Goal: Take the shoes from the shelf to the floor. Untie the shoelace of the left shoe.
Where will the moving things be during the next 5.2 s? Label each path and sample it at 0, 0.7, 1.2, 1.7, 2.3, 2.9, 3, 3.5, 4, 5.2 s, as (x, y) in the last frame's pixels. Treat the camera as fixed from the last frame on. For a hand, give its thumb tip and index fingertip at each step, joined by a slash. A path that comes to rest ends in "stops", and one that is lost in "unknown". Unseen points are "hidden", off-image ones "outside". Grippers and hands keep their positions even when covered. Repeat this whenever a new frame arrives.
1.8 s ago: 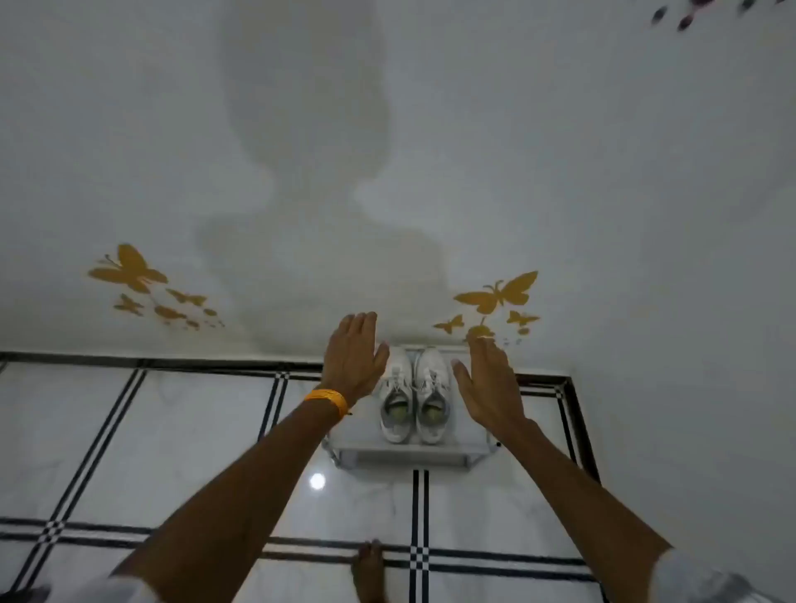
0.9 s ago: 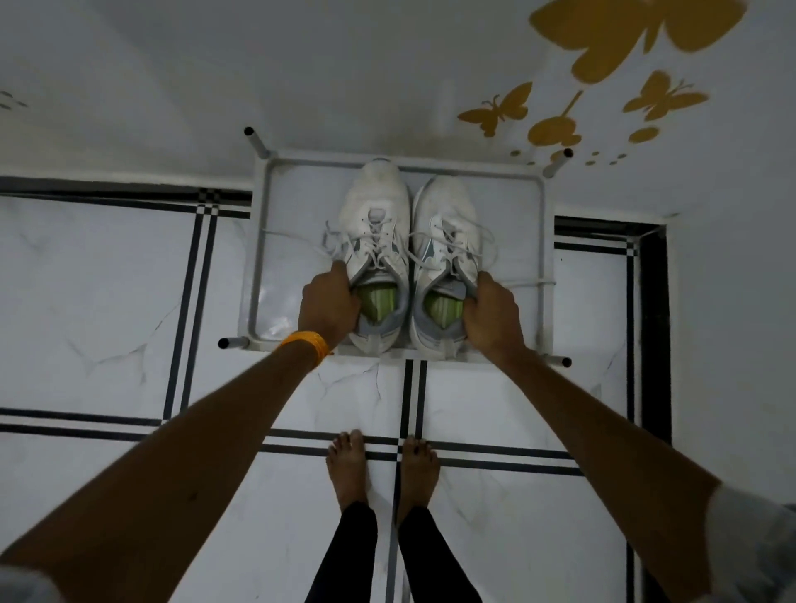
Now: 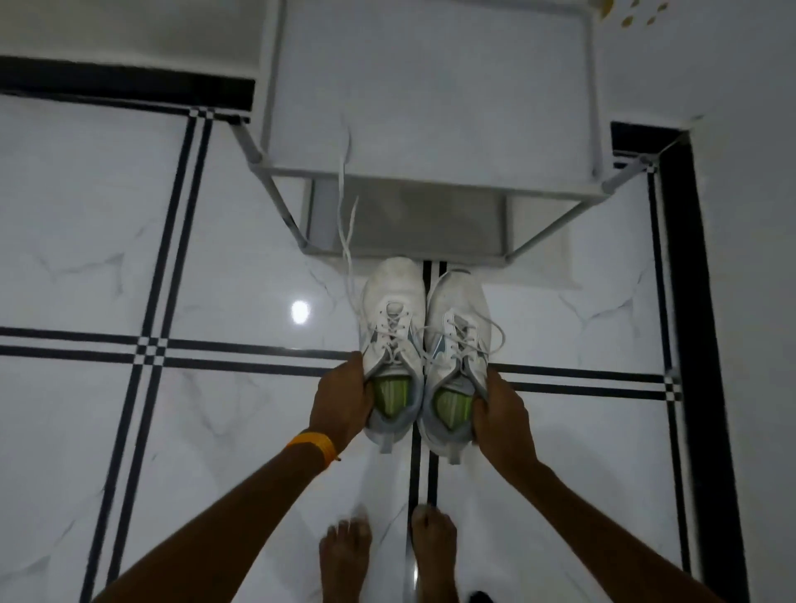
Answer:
white sneaker with green insole: (392, 352) (394, 351) (394, 359) (395, 360) (393, 359) (393, 362) (393, 362) (392, 389) stops
white sneaker with green insole: (454, 363) (434, 371) (428, 423) stops
left hand: (375, 371)/(371, 366) (387, 355)/(371, 353) (378, 344)/(381, 343) (385, 343)/(380, 354) (386, 344)/(378, 355) (393, 353)/(380, 352) (393, 352)/(378, 349) (414, 348)/(392, 344) (422, 321)/(402, 332) (417, 344)/(409, 353)
right hand: (478, 390)/(473, 376) (447, 371)/(471, 369) (408, 351)/(405, 346) (403, 354)/(408, 349) (414, 345)/(414, 351) (406, 354)/(418, 364) (407, 352)/(419, 360) (411, 312)/(434, 323) (420, 320)/(416, 294) (421, 304)/(424, 298)

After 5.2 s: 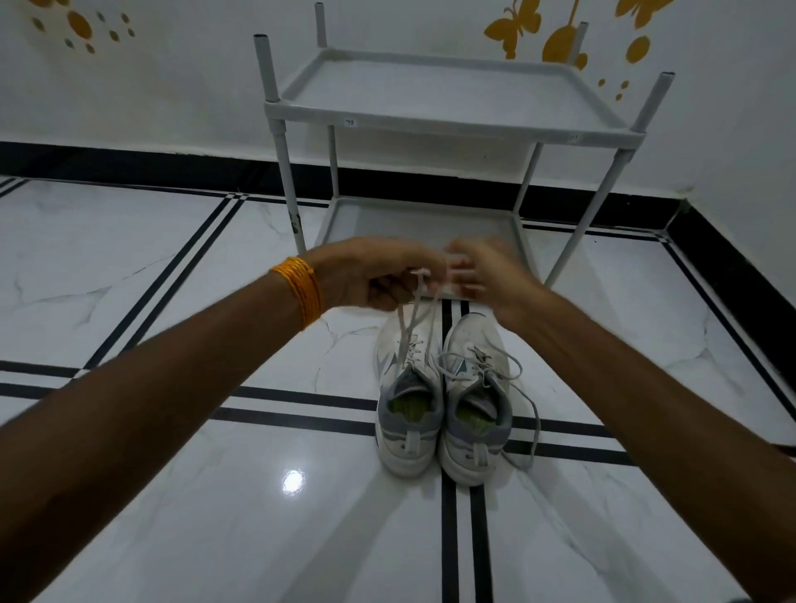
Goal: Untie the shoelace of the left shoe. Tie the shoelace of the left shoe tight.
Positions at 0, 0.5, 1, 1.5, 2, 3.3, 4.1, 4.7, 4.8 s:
left hand: (444, 281)/(433, 287) (397, 253)/(396, 261) (333, 356)/(330, 341) (371, 377)/(385, 360) (372, 379)/(380, 368) (402, 341)/(407, 335) (419, 351)/(412, 349) (423, 350)/(415, 343) (419, 348)/(409, 346)
right hand: (445, 246)/(449, 251) (465, 249)/(481, 270) (507, 357)/(523, 341) (458, 366)/(454, 368) (460, 379)/(456, 386) (421, 356)/(408, 343) (415, 354)/(414, 352) stops

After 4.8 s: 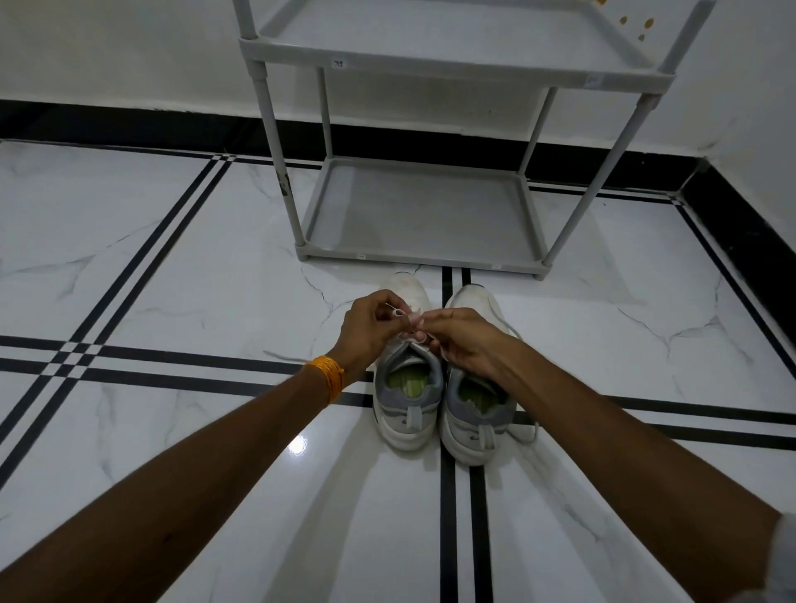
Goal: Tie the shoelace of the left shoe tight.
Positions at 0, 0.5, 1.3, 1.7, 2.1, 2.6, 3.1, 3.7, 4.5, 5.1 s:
left hand: (419, 318)/(408, 316) (409, 320)/(401, 318) (408, 324)/(405, 339) (403, 319)/(406, 330) (404, 316)/(403, 330) (407, 315)/(406, 332) (378, 321)/(381, 324) (379, 324)/(378, 322) (392, 322)/(382, 328) (351, 331)/(353, 320)
right hand: (417, 325)/(411, 322) (419, 320)/(408, 316) (421, 322)/(418, 322) (409, 330)/(412, 310) (416, 317)/(419, 323) (411, 317)/(418, 319) (451, 342)/(462, 343) (449, 331)/(461, 331) (444, 336)/(454, 341) (468, 341)/(469, 338)

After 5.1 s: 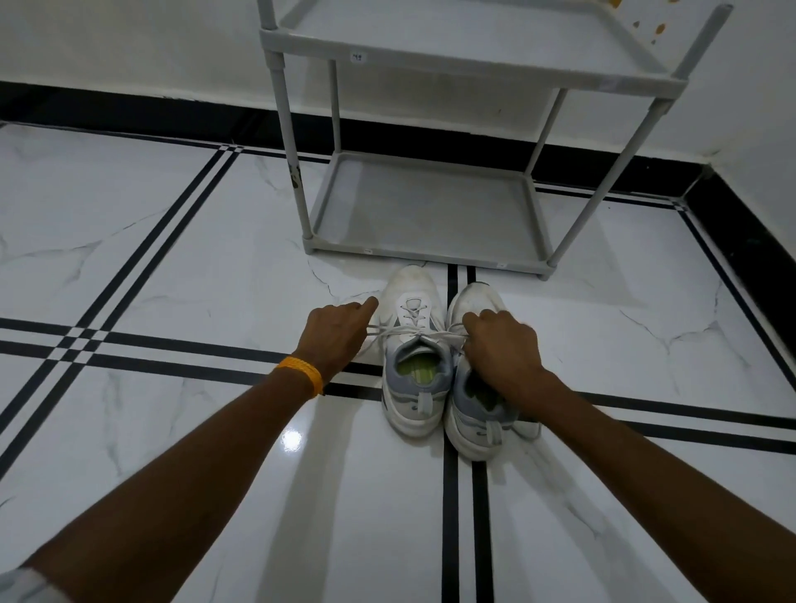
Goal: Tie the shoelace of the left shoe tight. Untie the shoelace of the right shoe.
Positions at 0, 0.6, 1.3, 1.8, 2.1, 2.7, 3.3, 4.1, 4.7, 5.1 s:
white sneaker with green insole: (414, 351) (412, 351) (421, 355) (421, 356) (408, 355) (421, 374) stops
white sneaker with green insole: (478, 379) (478, 379) (478, 379) (478, 379) (478, 379) (498, 383) (502, 386) (476, 370) (476, 378) (510, 386)
left hand: (359, 324)/(361, 313) (349, 336)/(349, 327) (406, 332)/(413, 312) (371, 354)/(382, 339) (366, 356)/(374, 338) (455, 345)/(473, 326) (468, 370)/(472, 363) (453, 357)/(434, 351) (424, 308)/(416, 320) (495, 318)/(481, 325)
right hand: (475, 337)/(475, 334) (487, 354)/(478, 337) (440, 343)/(437, 343) (451, 349)/(449, 350) (436, 355)/(437, 347) (521, 365)/(522, 364) (497, 368)/(499, 368) (471, 354)/(499, 362) (507, 347)/(520, 356) (511, 289)/(522, 293)

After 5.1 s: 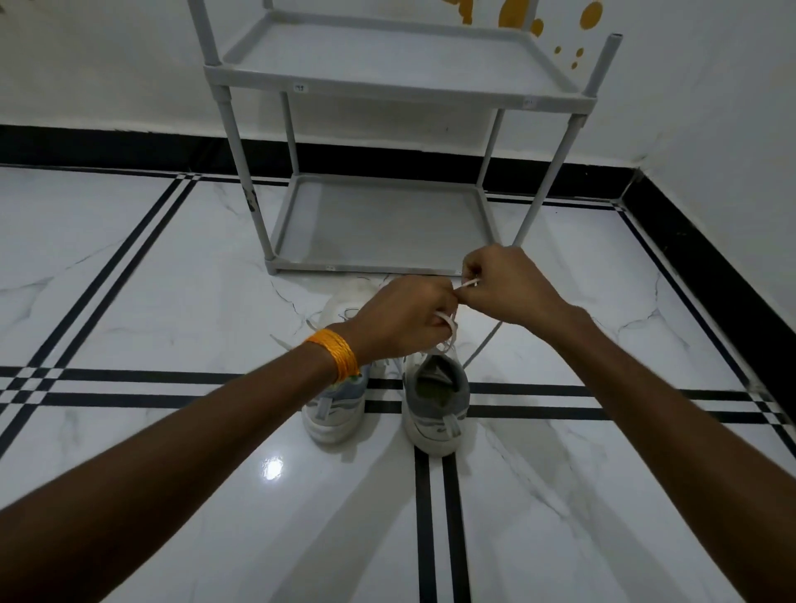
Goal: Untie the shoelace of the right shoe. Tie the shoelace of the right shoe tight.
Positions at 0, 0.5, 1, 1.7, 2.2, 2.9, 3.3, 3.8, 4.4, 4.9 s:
white sneaker with green insole: (433, 372) (434, 372) (432, 370) (432, 370) (433, 370) (422, 369) (424, 371) (420, 371) stops
left hand: (446, 320)/(434, 327) (431, 310)/(432, 310) (429, 274)/(423, 281) (452, 269)/(439, 253) (440, 253)/(439, 280) (342, 314)/(341, 300) (411, 346)/(410, 348) (395, 354)/(378, 360) (395, 357)/(382, 366) (398, 353)/(385, 362)
right hand: (460, 292)/(470, 295) (442, 269)/(433, 270) (436, 276)/(447, 296) (473, 210)/(464, 214) (429, 261)/(440, 275) (491, 344)/(494, 350) (445, 355)/(451, 361) (464, 357)/(469, 360) (441, 338)/(431, 351) (418, 355)/(417, 332)

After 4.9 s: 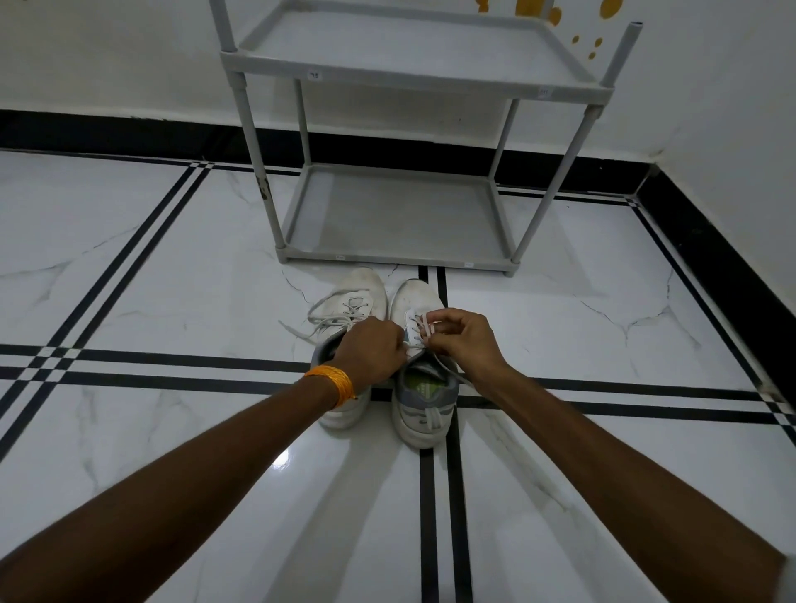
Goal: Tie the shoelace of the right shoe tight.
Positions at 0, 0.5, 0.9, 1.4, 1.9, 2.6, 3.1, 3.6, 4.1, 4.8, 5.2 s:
left hand: (405, 342)/(392, 351) (399, 308)/(387, 311) (422, 298)/(432, 313) (431, 317)/(439, 311) (426, 317)/(436, 306) (433, 319)/(431, 320) (440, 320)/(430, 318) (437, 332)/(438, 325) (434, 332)/(432, 347) (434, 318)/(439, 329) (430, 319)/(417, 326)
right hand: (425, 345)/(425, 323) (432, 336)/(433, 315) (433, 326)/(428, 311) (434, 335)/(430, 311) (427, 339)/(423, 306) (425, 341)/(419, 308) (435, 343)/(419, 317) (439, 336)/(442, 329) (438, 332)/(440, 334) (444, 321)/(450, 328) (448, 322)/(449, 328)

